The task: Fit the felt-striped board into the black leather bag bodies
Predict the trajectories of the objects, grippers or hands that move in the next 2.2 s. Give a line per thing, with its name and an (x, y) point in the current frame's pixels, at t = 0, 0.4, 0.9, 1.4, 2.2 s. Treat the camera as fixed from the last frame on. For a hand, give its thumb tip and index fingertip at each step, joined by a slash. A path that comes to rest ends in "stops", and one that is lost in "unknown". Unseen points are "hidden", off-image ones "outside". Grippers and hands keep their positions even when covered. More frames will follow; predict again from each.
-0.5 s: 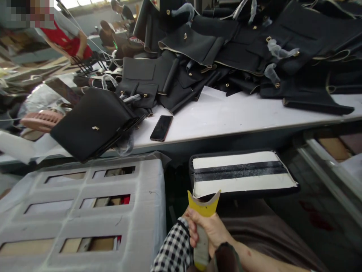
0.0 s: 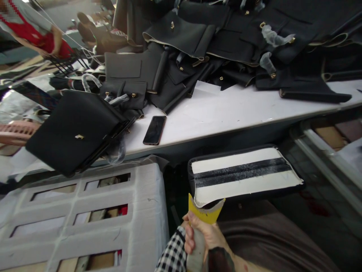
yellow forked scraper tool: (201, 229) (198, 232) (199, 233) (204, 228) (214, 220)
right hand: (188, 223)/(185, 220) (189, 213)/(183, 217) (193, 211)/(185, 220) (194, 206)/(188, 219) (201, 199)/(198, 217)

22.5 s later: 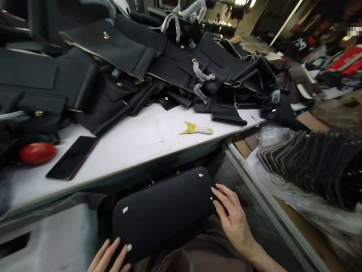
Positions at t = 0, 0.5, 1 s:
right hand: (218, 202)/(212, 190) (215, 211)/(212, 195) (182, 201)/(184, 175)

